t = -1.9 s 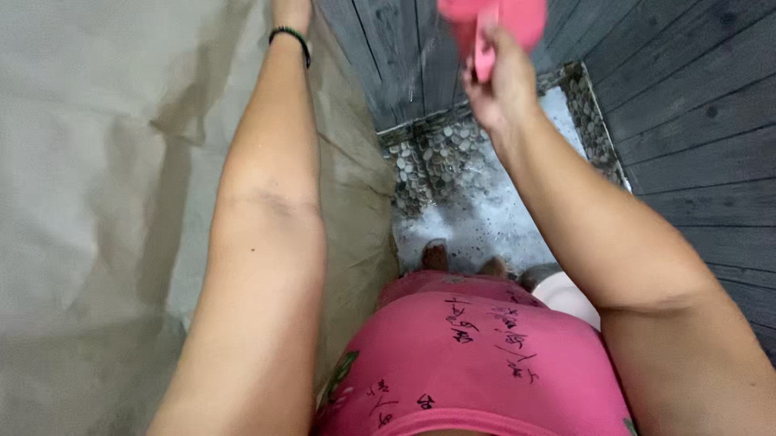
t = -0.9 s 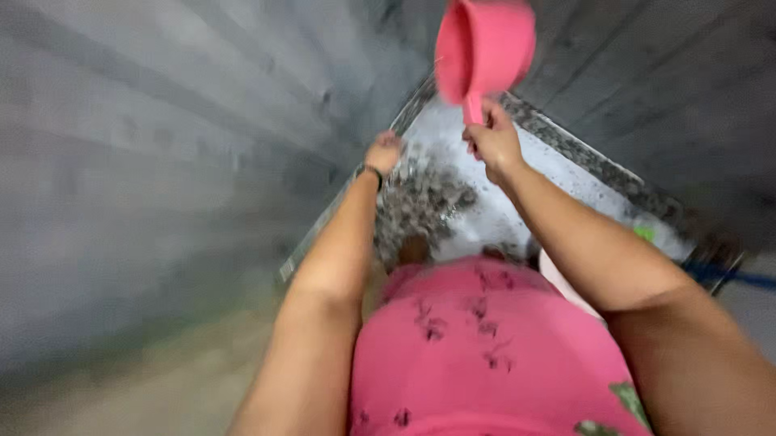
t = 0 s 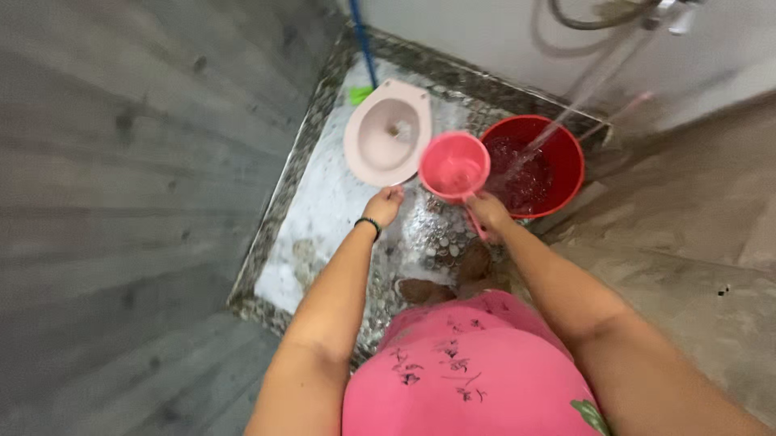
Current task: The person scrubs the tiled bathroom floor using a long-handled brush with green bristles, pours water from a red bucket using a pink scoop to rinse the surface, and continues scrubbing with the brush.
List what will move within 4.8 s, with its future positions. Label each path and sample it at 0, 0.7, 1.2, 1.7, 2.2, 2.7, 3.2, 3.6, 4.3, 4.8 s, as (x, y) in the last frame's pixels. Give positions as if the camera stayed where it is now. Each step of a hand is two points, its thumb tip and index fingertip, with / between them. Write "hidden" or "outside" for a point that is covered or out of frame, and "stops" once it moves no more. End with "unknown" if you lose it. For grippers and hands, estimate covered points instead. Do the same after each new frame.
pink plastic water scoop: (455, 167) (516, 207) (502, 209) (563, 151) (591, 149) (521, 206) (479, 203) (495, 140) (511, 143) (515, 196)
left hand: (401, 194)/(399, 193) (473, 202)/(474, 199) (471, 198)/(473, 192) (568, 142)/(573, 142) (553, 139)/(555, 135) (473, 186)/(472, 182) (462, 192)/(467, 191) (459, 151)/(464, 150) (447, 119)/(449, 124) (439, 138)/(443, 139)
right hand: (465, 199)/(462, 204) (520, 221)/(525, 217) (498, 205)/(504, 214) (581, 190)/(575, 188) (611, 175)/(591, 176) (514, 213)/(515, 212) (499, 209)/(495, 223) (486, 175)/(495, 158) (478, 160)/(487, 152) (463, 147)/(474, 139)

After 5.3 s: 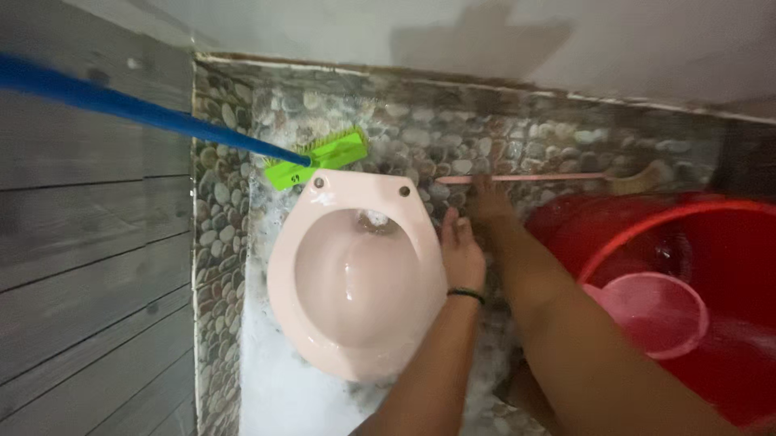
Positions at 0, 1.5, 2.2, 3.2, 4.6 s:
pink toilet brush: (546, 178) outside outside stops
left hand: (461, 223)/(453, 213) outside outside outside unknown
right hand: (471, 214)/(475, 187) outside outside unknown

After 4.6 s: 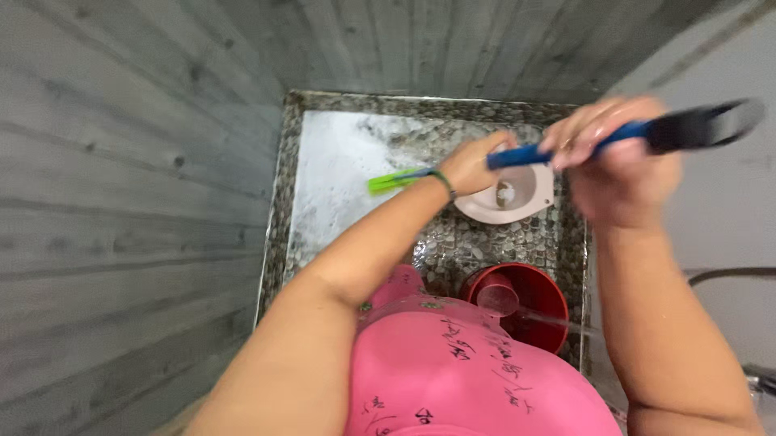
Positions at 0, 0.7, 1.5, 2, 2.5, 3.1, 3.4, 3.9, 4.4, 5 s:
green floor brush with long blue handle: (515, 157) (376, 230) (342, 212) (465, 249) (618, 294) (508, 259) (414, 253) (331, 236) (330, 238) (379, 238)
chrome faucet lever: (771, 373) (771, 373) (771, 373) (771, 373) (720, 340) (755, 413) stops
left hand: (499, 167)/(509, 148) (382, 225)/(381, 208) (364, 217)/(369, 205) (530, 280)/(538, 267) (652, 324)/(650, 314) (567, 287)/(581, 270) (429, 271)/(436, 248) (360, 255)/(356, 240) (352, 247)/(356, 241) (385, 257)/(383, 235)
right hand: (586, 157)/(575, 153) (327, 275)/(350, 279) (328, 247)/(345, 253) (543, 285)/(583, 238) (699, 335)/(775, 351) (690, 330)/(686, 296) (423, 309)/(419, 304) (334, 298)/(333, 297) (336, 291)/(333, 291) (369, 280)/(361, 279)

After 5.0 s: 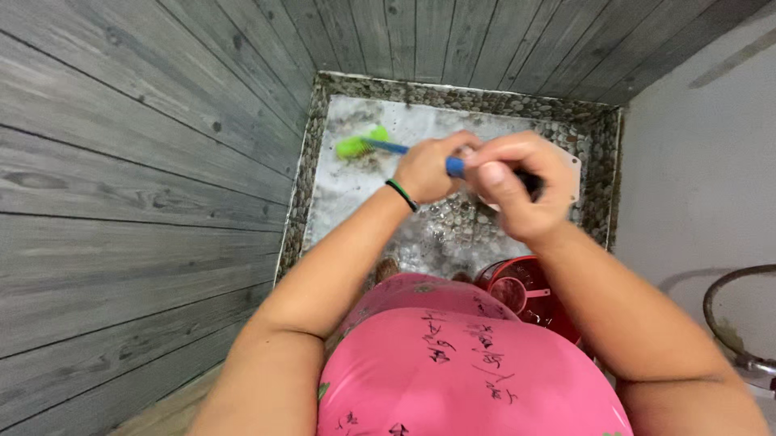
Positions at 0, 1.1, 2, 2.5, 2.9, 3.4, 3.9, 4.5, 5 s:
green floor brush with long blue handle: (450, 166) (417, 199) (396, 177) (382, 166) (378, 168) (367, 181) (372, 171) (394, 183) (402, 175)
left hand: (466, 177)/(470, 154) (445, 209)/(445, 182) (424, 188)/(429, 173) (411, 177)/(417, 164) (405, 176)/(407, 161) (395, 190)/(400, 174) (400, 180)/(402, 166) (417, 197)/(420, 183) (429, 187)/(428, 169)
right hand: (483, 173)/(473, 171) (440, 217)/(429, 216) (409, 211)/(397, 210) (384, 202)/(372, 202) (378, 201)/(365, 201) (373, 217)/(359, 216) (375, 204)/(364, 204) (403, 220)/(391, 221) (415, 203)/(404, 202)

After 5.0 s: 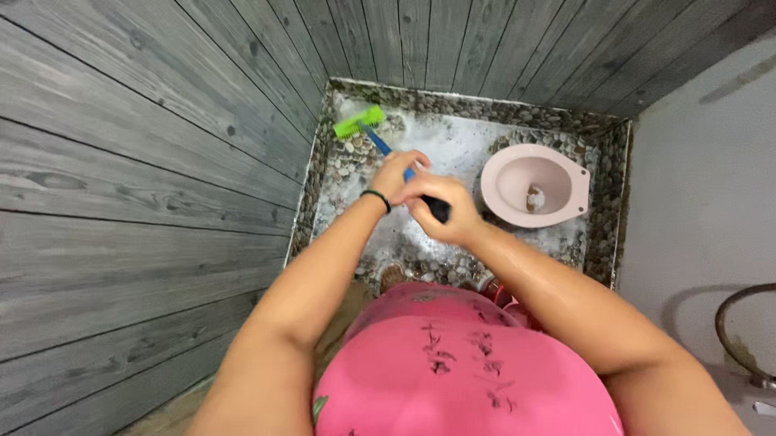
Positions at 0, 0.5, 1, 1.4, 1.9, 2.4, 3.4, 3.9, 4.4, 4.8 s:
green floor brush with long blue handle: (404, 171) (391, 175) (386, 174) (389, 174) (406, 175) (431, 192) (436, 202) (429, 192) (414, 188) (405, 171)
left hand: (431, 184)/(431, 165) (412, 181)/(416, 169) (409, 181)/(415, 169) (416, 190)/(420, 175) (433, 187)/(437, 174) (450, 198)/(454, 185) (448, 205)/(458, 187) (440, 201)/(446, 183) (428, 203)/(435, 185) (424, 181)/(428, 166)
right hand: (415, 199)/(405, 198) (392, 212)/(386, 211) (389, 206)/(379, 205) (389, 203)/(379, 203) (414, 192)/(404, 189) (437, 200)/(432, 196) (432, 205)/(431, 195) (425, 205)/(419, 195) (416, 217)/(408, 217) (414, 201)/(403, 198)

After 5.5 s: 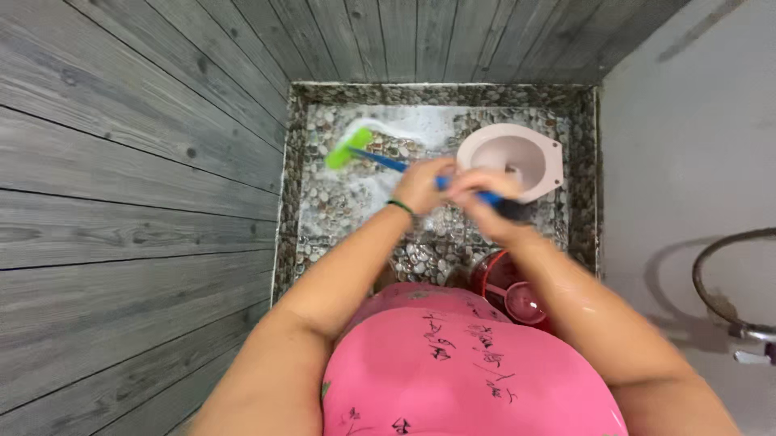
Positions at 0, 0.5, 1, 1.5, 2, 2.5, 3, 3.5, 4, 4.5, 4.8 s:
green floor brush with long blue handle: (430, 178) (390, 198) (414, 185) (407, 184) (393, 210) (395, 205) (394, 202) (400, 217) (406, 184) (444, 174) (430, 177)
left hand: (457, 191)/(454, 170) (409, 195)/(415, 184) (437, 189)/(442, 169) (424, 187)/(426, 177) (404, 194)/(415, 194) (411, 205)/(418, 188) (414, 202)/(421, 189) (420, 212)/(425, 200) (423, 192)/(426, 170) (456, 183)/(459, 164) (447, 187)/(449, 164)
right hand: (454, 197)/(453, 195) (379, 214)/(375, 211) (404, 198)/(396, 195) (409, 203)/(403, 199) (379, 221)/(374, 221) (381, 217)/(375, 214) (386, 214)/(381, 212) (387, 220)/(382, 216) (426, 203)/(423, 179) (478, 193)/(473, 187) (443, 190)/(442, 184)

